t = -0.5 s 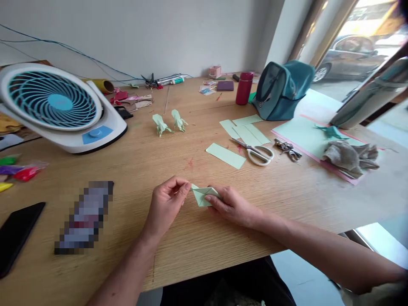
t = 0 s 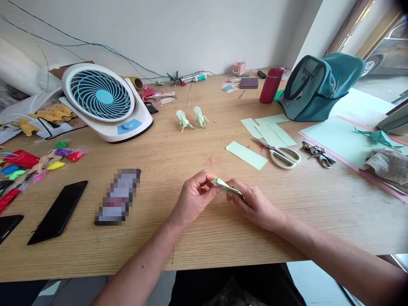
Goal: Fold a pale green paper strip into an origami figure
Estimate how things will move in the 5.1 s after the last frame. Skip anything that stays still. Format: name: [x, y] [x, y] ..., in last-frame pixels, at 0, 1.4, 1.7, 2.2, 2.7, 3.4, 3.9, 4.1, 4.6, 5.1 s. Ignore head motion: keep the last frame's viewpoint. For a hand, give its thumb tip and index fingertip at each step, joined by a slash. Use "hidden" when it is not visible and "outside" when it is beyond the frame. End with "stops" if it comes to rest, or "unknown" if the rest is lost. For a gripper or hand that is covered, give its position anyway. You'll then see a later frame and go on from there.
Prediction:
pale green folded origami paper: [226, 187] [228, 192] [226, 192] [219, 190] [219, 194] [219, 194] [224, 192] [225, 187] [225, 185] [229, 193]
left hand: [223, 187]/[220, 187] [226, 190]/[224, 191] [228, 189]/[217, 197] [223, 186]/[215, 193] [224, 187]/[215, 195] [223, 185]/[218, 192] [227, 190]/[222, 175] [225, 190]/[221, 171] [219, 188]/[220, 162] [220, 187]/[238, 175]
right hand: [230, 195]/[225, 199] [221, 203]/[222, 215] [218, 206]/[231, 215] [222, 194]/[230, 202] [223, 191]/[232, 202] [222, 195]/[226, 199] [229, 189]/[226, 186] [230, 185]/[227, 180] [228, 181]/[228, 177] [229, 185]/[232, 181]

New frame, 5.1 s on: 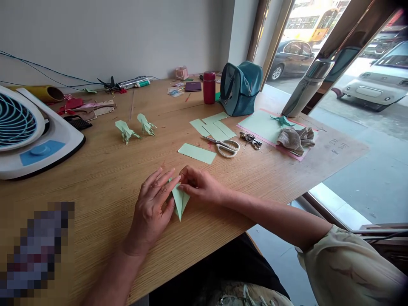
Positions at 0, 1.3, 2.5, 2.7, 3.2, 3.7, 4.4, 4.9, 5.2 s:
pale green folded origami paper: [180, 196] [174, 197] [161, 196] [158, 196] [155, 200] [168, 214] [170, 206] [167, 205] [165, 206]
left hand: [171, 194]/[182, 177] [165, 190]/[167, 186] [154, 185]/[162, 188] [150, 184]/[159, 188] [150, 188]/[155, 191] [172, 190]/[177, 188] [180, 198]/[178, 200] [174, 198]/[178, 194] [176, 195]/[177, 197]
right hand: [178, 189]/[181, 184] [176, 196]/[176, 190] [177, 207]/[158, 189] [177, 208]/[156, 190] [171, 220]/[150, 204] [183, 190]/[175, 181] [182, 194]/[179, 193] [178, 192]/[181, 190] [177, 194]/[180, 192]

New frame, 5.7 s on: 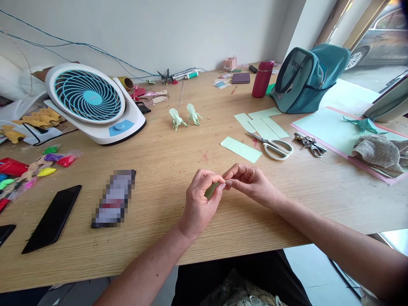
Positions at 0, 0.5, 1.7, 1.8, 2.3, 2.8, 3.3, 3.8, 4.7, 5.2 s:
pale green folded origami paper: [211, 190] [211, 190] [214, 189] [214, 189] [219, 203] [219, 204] [216, 198] [213, 189] [223, 192] [221, 195]
left hand: [223, 183]/[226, 186] [221, 184]/[226, 184] [222, 187]/[222, 180] [223, 187]/[221, 182] [226, 187]/[224, 187] [226, 188]/[224, 187] [222, 190]/[226, 185] [217, 179]/[219, 178] [222, 184]/[227, 179] [219, 182]/[226, 181]
right hand: [225, 183]/[227, 183] [225, 183]/[226, 182] [230, 173]/[232, 175] [230, 175]/[232, 176] [225, 185]/[225, 182] [226, 182]/[229, 185] [227, 183]/[230, 186] [224, 181]/[221, 174] [227, 186]/[224, 177] [222, 191]/[223, 179]

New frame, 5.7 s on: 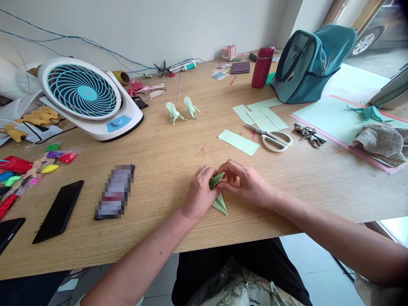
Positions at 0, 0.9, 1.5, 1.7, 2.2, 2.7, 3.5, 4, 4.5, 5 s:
pale green folded origami paper: [218, 194] [213, 198] [221, 197] [223, 195] [229, 192] [230, 195] [232, 202] [229, 202] [229, 201] [225, 200]
left hand: [219, 182]/[219, 182] [217, 186]/[221, 187] [222, 184]/[223, 187] [222, 182]/[224, 184] [226, 184]/[228, 183] [224, 186]/[227, 186] [224, 192]/[230, 194] [227, 193]/[225, 200] [222, 205]/[231, 199] [223, 197]/[225, 192]
right hand: [222, 183]/[220, 178] [225, 188]/[219, 189] [240, 198]/[232, 187] [235, 217]/[235, 203] [244, 209]/[235, 203] [244, 214]/[235, 203] [241, 220]/[234, 210] [240, 220]/[238, 215] [240, 219]/[237, 203] [240, 219]/[233, 208]

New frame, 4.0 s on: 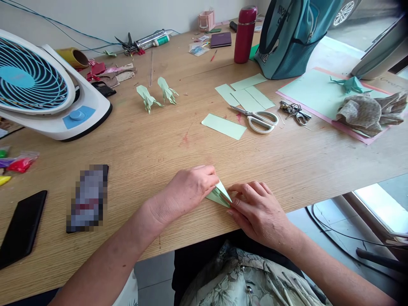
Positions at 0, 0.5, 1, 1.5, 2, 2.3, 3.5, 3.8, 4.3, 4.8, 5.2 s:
pale green folded origami paper: [218, 193] [218, 192] [214, 192] [218, 187] [216, 178] [206, 169] [204, 168] [205, 169] [205, 172] [204, 174] [203, 178]
left hand: [214, 184]/[213, 192] [210, 197]/[219, 190] [212, 188]/[213, 183] [218, 185]/[210, 186] [209, 182]/[214, 181] [195, 176]/[202, 174] [194, 175]/[204, 171] [196, 174]/[203, 172] [197, 174]/[203, 173] [203, 174]/[206, 173] [204, 176]/[206, 177]
right hand: [230, 209]/[228, 204] [230, 208]/[226, 193] [230, 209]/[222, 198] [236, 194]/[232, 191] [229, 176]/[224, 176] [215, 167]/[214, 166] [212, 168]/[208, 167] [212, 168]/[209, 166] [213, 168]/[211, 168] [210, 172]/[212, 174] [210, 174]/[213, 178]

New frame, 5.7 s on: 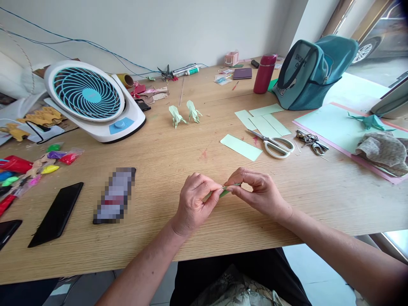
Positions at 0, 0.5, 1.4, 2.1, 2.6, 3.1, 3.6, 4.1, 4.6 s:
pale green folded origami paper: [222, 192] [217, 193] [224, 187] [223, 194] [221, 193] [218, 188] [220, 190] [217, 187] [213, 176]
left hand: [220, 188]/[222, 192] [222, 189]/[223, 191] [217, 187]/[219, 187] [220, 191]/[223, 197] [216, 189]/[219, 195] [211, 183]/[211, 189] [220, 187]/[219, 191] [213, 182]/[215, 187] [195, 168]/[196, 156]
right hand: [228, 189]/[228, 192] [228, 191]/[226, 193] [235, 187]/[233, 188] [229, 192]/[228, 195] [230, 190]/[231, 193] [235, 187]/[234, 190] [231, 191]/[231, 193] [233, 187]/[230, 190] [234, 183]/[244, 192]

